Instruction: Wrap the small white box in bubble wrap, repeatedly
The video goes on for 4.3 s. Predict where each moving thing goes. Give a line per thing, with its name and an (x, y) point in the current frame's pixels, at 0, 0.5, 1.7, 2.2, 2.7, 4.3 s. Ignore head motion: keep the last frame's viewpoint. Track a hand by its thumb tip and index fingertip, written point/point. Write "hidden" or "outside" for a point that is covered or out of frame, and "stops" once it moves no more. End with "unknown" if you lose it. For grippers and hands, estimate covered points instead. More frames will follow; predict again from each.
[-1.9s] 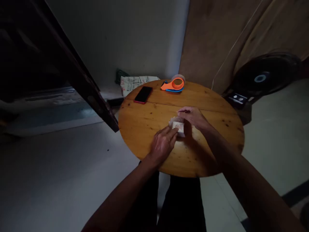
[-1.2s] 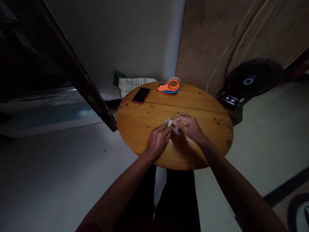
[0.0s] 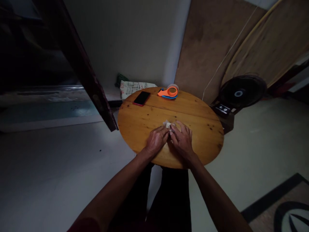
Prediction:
left hand: (168, 133)/(171, 131) (168, 132)/(171, 132) (166, 133)/(170, 130) (166, 132)/(170, 129) (163, 130)/(167, 128) (162, 130)/(165, 127)
right hand: (172, 133)/(170, 126) (172, 132)/(170, 128) (172, 134)/(173, 124) (172, 134)/(171, 128) (179, 132)/(177, 129) (181, 130)/(177, 130)

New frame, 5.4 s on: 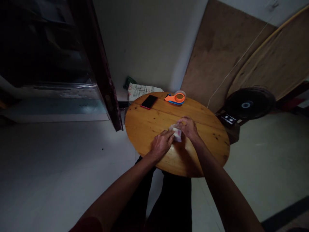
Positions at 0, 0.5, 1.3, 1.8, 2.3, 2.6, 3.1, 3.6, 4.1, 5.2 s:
right hand: (179, 123)/(178, 122) (180, 131)/(176, 132) (178, 138)/(175, 137) (182, 134)/(180, 130) (178, 136)/(177, 131) (178, 137)/(175, 133) (177, 137)/(175, 135) (178, 136)/(175, 134) (182, 136)/(179, 133) (187, 136)/(184, 135)

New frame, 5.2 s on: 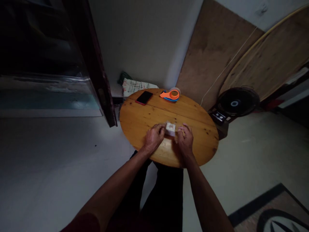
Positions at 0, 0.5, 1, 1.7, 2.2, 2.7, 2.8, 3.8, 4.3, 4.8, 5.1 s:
bubble wrap sheet: (170, 129) (170, 129) (170, 128) (169, 129) (171, 126) (174, 120) (174, 120) (173, 123) (174, 125) (176, 124) (177, 124)
left hand: (163, 129)/(166, 127) (163, 131)/(166, 127) (165, 131)/(168, 126) (165, 131)/(168, 127) (166, 131)/(167, 124) (162, 133)/(164, 125) (162, 132)/(164, 123) (169, 136)/(169, 126) (167, 122)/(166, 115) (169, 114)/(170, 115) (180, 116)/(172, 115)
right hand: (180, 130)/(177, 130) (181, 131)/(177, 129) (177, 129)/(175, 127) (172, 126)/(171, 127) (179, 117)/(177, 118) (187, 108)/(185, 108) (187, 107)/(185, 108) (181, 120)/(180, 120) (182, 120)/(181, 121) (187, 119)/(185, 122) (188, 120)/(186, 124)

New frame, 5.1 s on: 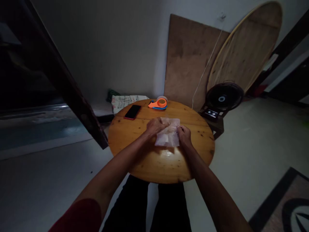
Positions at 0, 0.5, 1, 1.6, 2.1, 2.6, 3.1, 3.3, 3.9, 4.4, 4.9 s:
small white box: (164, 138) (164, 138) (164, 138) (164, 138) (164, 138) (164, 138) (164, 138) (164, 138) (164, 138) (165, 138) (190, 136)
bubble wrap sheet: (168, 133) (164, 133) (163, 131) (166, 134) (164, 139) (163, 138) (164, 140) (163, 141) stops
right hand: (178, 127)/(177, 131) (180, 128)/(179, 131) (180, 126)/(178, 129) (180, 126)/(177, 128) (179, 126)/(177, 129) (180, 127)/(179, 128) (183, 128)/(183, 125) (175, 131)/(173, 129) (180, 134)/(177, 133) (167, 143)/(168, 135) (193, 137)/(197, 132)

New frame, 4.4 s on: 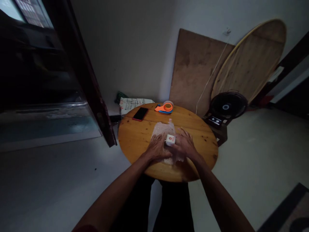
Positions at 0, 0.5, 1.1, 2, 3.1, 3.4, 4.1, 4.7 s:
small white box: (170, 140) (195, 139) stops
left hand: (172, 156)/(167, 133) (173, 157)/(168, 134) (172, 156)/(169, 137) (170, 135)/(168, 129) (169, 134)/(160, 126) (169, 134)/(160, 126) (171, 137)/(169, 128) (173, 142)/(169, 131)
right hand: (173, 144)/(173, 137) (197, 140)/(201, 136) (175, 133)/(175, 130) (174, 133)/(175, 130) (174, 133)/(177, 129) stops

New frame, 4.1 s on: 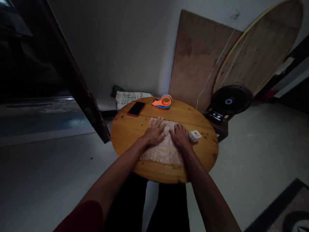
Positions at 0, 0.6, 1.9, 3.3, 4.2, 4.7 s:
left hand: (167, 134)/(166, 125) (169, 140)/(166, 128) (164, 133)/(162, 126) (166, 145)/(165, 132) (174, 161)/(175, 146) (176, 164)/(175, 147)

